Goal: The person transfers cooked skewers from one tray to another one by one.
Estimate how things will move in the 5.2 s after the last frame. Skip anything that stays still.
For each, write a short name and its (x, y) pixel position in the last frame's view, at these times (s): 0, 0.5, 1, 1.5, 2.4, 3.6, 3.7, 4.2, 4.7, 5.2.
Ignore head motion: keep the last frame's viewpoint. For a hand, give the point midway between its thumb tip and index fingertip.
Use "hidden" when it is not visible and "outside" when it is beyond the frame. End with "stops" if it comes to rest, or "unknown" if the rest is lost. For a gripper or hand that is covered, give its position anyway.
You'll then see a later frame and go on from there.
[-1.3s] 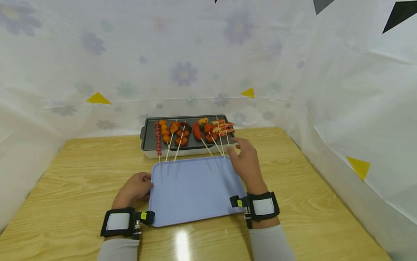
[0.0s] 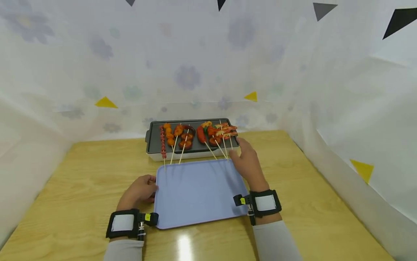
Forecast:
shrimp skewer: (230, 135) (229, 134) (230, 135) (230, 136) (232, 138) (240, 142) (241, 145) (239, 161) (234, 173) (231, 177)
right hand: (236, 143) (234, 147) (234, 150) (238, 147) (240, 152) (247, 160) (248, 164) (248, 180) (244, 192) (242, 195)

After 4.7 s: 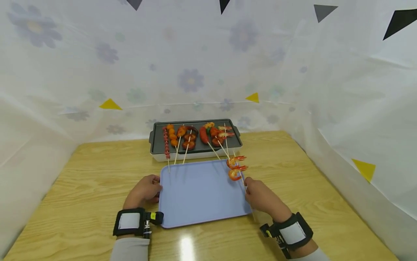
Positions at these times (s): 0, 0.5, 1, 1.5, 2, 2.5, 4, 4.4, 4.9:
shrimp skewer: (224, 135) (224, 135) (224, 135) (224, 135) (224, 135) (224, 135) (230, 138) stops
right hand: (248, 191) (245, 195) (241, 182) (236, 177) (237, 160) (236, 146) (240, 150) (239, 152) (242, 155)

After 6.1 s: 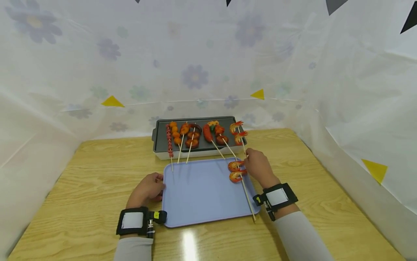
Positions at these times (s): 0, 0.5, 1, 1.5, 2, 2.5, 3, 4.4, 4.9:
shrimp skewer: (240, 138) (245, 143) (243, 160) (235, 170) (231, 175) stops
right hand: (249, 157) (251, 162) (252, 183) (243, 192) (238, 192) (239, 187) (234, 176) (234, 148) (229, 149)

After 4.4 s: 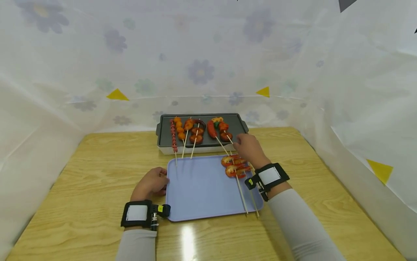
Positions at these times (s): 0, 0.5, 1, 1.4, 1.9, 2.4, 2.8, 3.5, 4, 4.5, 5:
mixed vegetable skewer: (223, 128) (225, 127) (226, 127) (227, 126) (226, 125) (234, 126) (238, 133) (238, 152) (233, 160) (227, 164) (225, 169)
right hand: (238, 146) (233, 146) (231, 149) (231, 152) (232, 152) (238, 154) (242, 164) (245, 184) (241, 193) (237, 198) (236, 201)

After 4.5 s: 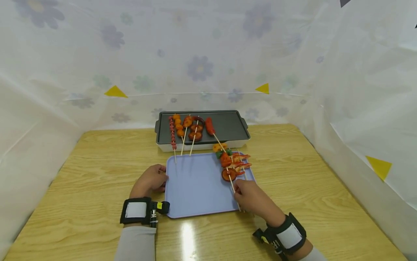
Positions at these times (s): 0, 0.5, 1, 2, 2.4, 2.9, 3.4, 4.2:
right hand: (236, 195) (235, 198) (231, 194) (231, 162) unknown

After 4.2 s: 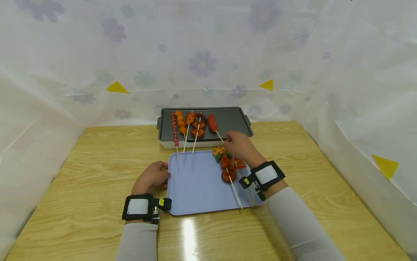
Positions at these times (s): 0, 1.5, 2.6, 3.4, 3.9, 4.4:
red sausage skewer: (213, 126) (220, 125) (218, 146) (209, 163) stops
right hand: (226, 139) (224, 148) (226, 174) (218, 188) (220, 189) (222, 180)

